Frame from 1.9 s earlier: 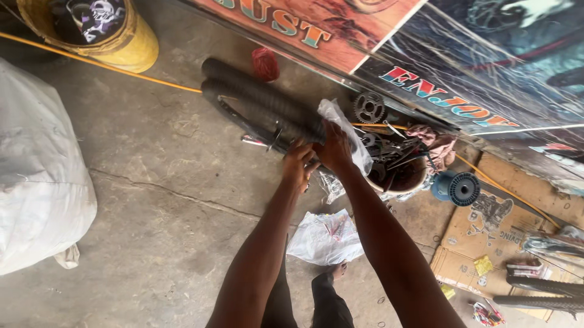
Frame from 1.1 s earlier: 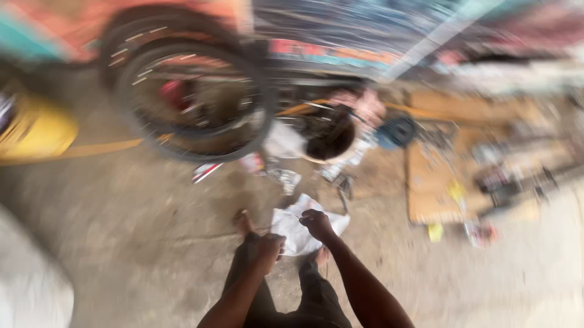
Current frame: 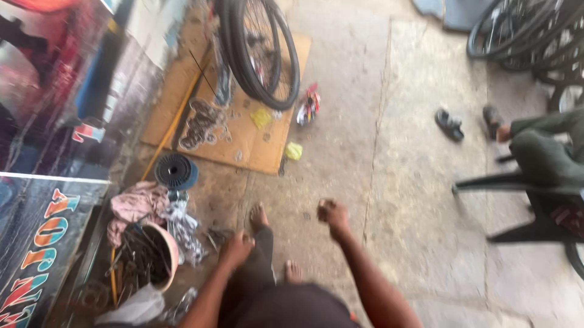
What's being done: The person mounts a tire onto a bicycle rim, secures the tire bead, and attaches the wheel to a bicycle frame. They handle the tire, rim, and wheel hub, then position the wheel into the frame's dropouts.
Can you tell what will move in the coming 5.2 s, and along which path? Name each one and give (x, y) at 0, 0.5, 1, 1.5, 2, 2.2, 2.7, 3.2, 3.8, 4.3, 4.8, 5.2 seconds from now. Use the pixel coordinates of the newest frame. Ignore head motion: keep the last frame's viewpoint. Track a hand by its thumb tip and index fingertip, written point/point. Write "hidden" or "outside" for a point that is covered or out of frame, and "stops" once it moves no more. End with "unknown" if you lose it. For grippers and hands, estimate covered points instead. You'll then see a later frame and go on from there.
black bicycle wheel with knobby tire: (266, 47) (266, 47) (266, 47) (266, 47) (266, 47) (267, 52) (295, 51) (316, 62) (314, 65) (319, 67) (326, 24) (330, 19)
black bicycle wheel with knobby tire: (245, 41) (245, 41) (245, 41) (245, 41) (246, 39) (246, 38) (282, 41) (293, 48) (295, 50) (286, 57) (276, 56) (277, 54)
left hand: (258, 236)/(250, 230) (253, 148)/(245, 144) (264, 121)/(252, 121) (248, 37)/(235, 35) (237, 8)/(213, 6) (240, 4)/(214, 3) (292, 10)/(270, 16) (313, 33)/(301, 40) (306, 38)/(294, 37) (293, 38)/(283, 39) (278, 31)/(265, 32) (285, 40)/(273, 39)
right hand: (319, 198)/(317, 199) (322, 137)/(320, 138) (303, 38)/(300, 42) (319, 43)/(317, 48) (332, 47)/(330, 53) (318, 40)/(318, 46) (289, 4)/(296, 12) (311, 11)/(317, 16) (314, 26)/(318, 25) (330, 32)/(330, 31) outside outside

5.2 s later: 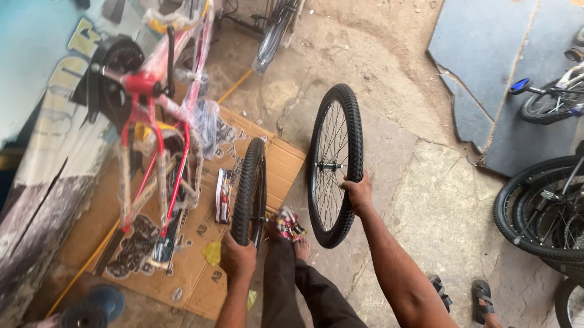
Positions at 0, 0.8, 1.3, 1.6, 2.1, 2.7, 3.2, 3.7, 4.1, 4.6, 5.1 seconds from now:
black bicycle wheel with knobby tire: (335, 166) (340, 161) (342, 156) (341, 153) (335, 143) (340, 44) (312, 24) stops
black bicycle wheel with knobby tire: (250, 200) (260, 169) (314, 48) (333, 5) outside stops
red bicycle frame in plastic wrap: (155, 96) (155, 96) (155, 96) (155, 96) (155, 96) (155, 96) (155, 96) (155, 96) (178, 80) (186, 91) (229, 92)
left hand: (250, 241)/(233, 234) (265, 184)/(247, 172) (325, 71)/(311, 61) (333, 24)/(318, 19) (316, 94)/(306, 97) (268, 174)/(257, 178) (209, 159)/(200, 163) (168, 144)/(178, 149) (159, 156)/(161, 145) (159, 156)/(155, 146) (224, 140)/(223, 139)
right hand: (344, 185)/(352, 173) (360, 166)/(364, 159) (358, 161)/(364, 156) (357, 159)/(361, 151) (348, 130)/(351, 124) (340, 22)/(355, 22) (220, 69)/(218, 62) outside outside outside outside

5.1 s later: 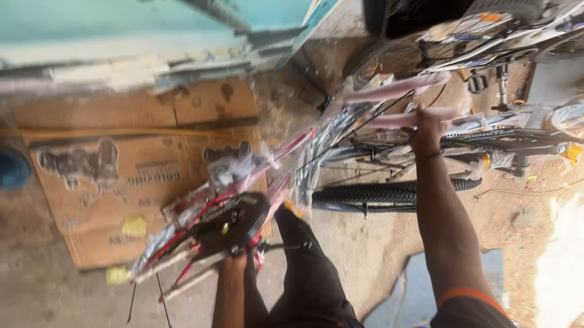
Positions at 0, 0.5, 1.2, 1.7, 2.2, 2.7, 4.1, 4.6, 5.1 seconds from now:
red bicycle frame in plastic wrap: (274, 196) (254, 188) (234, 172) (230, 174) (229, 174) (215, 166) (253, 200) (177, 257) (148, 299)
black bicycle frame in plastic wrap: (493, 143) (493, 143) (493, 143) (475, 144) (474, 168) (443, 156) stops
left hand: (232, 224)/(233, 214) (184, 211)/(192, 201) (172, 199)/(178, 189) (168, 206)/(172, 196) (166, 209)/(171, 198) (157, 202)/(167, 192) (186, 240)/(194, 231) (104, 299)/(109, 294) outside/(115, 323)
right hand: (421, 107)/(426, 109) (412, 107)/(417, 111) (392, 173)/(397, 169) (381, 161)/(385, 160) (383, 189)/(381, 188) (425, 243)/(420, 240) (396, 117)/(412, 109) (311, 160)/(334, 145) (239, 190)/(249, 175)

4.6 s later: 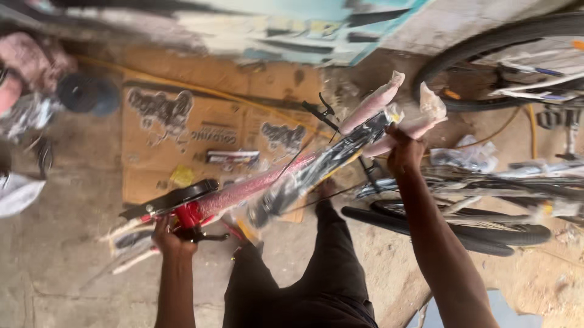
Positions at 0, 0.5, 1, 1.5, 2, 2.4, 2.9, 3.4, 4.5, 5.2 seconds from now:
red bicycle frame in plastic wrap: (239, 193) (225, 216) (179, 220) (179, 230) (175, 230) (169, 246) (163, 248) (159, 251) (159, 253) (176, 290)
left hand: (162, 216)/(166, 213) (149, 256)/(158, 247) (89, 261)/(96, 252) (113, 288)/(129, 280) (170, 270)/(168, 265) (163, 277)/(156, 277) (158, 285)/(153, 285) (157, 306)/(151, 298) (145, 297)/(138, 293) outside
right hand: (392, 131)/(412, 128) (325, 135)/(336, 124) (274, 161)/(313, 149) (293, 214)/(314, 206) (289, 225)/(312, 222) (296, 280)/(316, 290) (281, 321)/(289, 318) outside outside outside

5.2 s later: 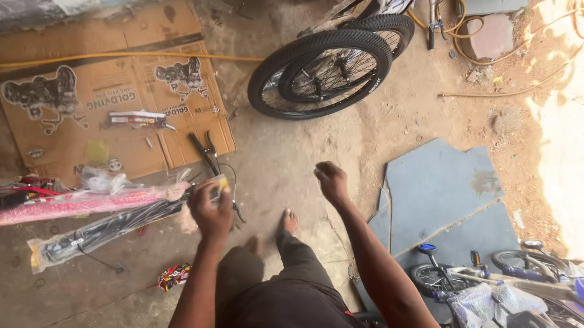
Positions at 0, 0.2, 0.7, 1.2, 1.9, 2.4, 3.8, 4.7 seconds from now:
black bicycle wheel with knobby tire: (319, 75) (319, 75) (319, 75) (322, 71) (332, 100) (340, 68) (347, 103) (354, 114)
red bicycle frame in plastic wrap: (78, 205) (98, 173) (98, 173) (98, 173) (98, 173) hidden hidden hidden
left hand: (226, 188)/(217, 186) (248, 183)/(242, 181) (271, 147)/(264, 147) (255, 166)/(246, 163) (267, 138)/(261, 137) (333, 70)/(328, 77) (306, 72)/(315, 84) (342, 73)/(343, 73)
right hand: (316, 171)/(318, 166) (320, 169)/(320, 165) (329, 92)/(326, 99) (335, 21)/(339, 42) (355, 82)/(354, 81) (463, 8)/outside (363, 108)/(356, 109) (371, 112)/(363, 116)

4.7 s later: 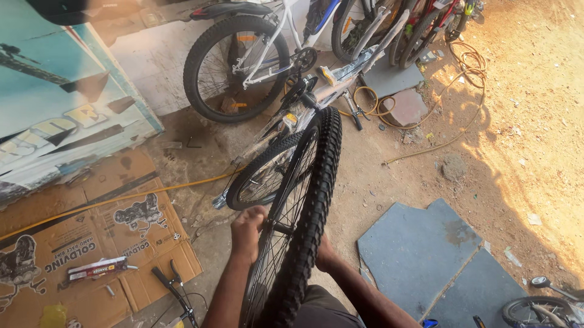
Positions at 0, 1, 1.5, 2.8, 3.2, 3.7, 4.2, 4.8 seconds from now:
left hand: (262, 207)/(264, 206) (270, 206)/(272, 213) (272, 210)/(278, 212) (263, 209)/(266, 212) (262, 207)/(264, 215) (266, 217)/(266, 215) (260, 215)/(263, 209) (268, 215)/(271, 225)

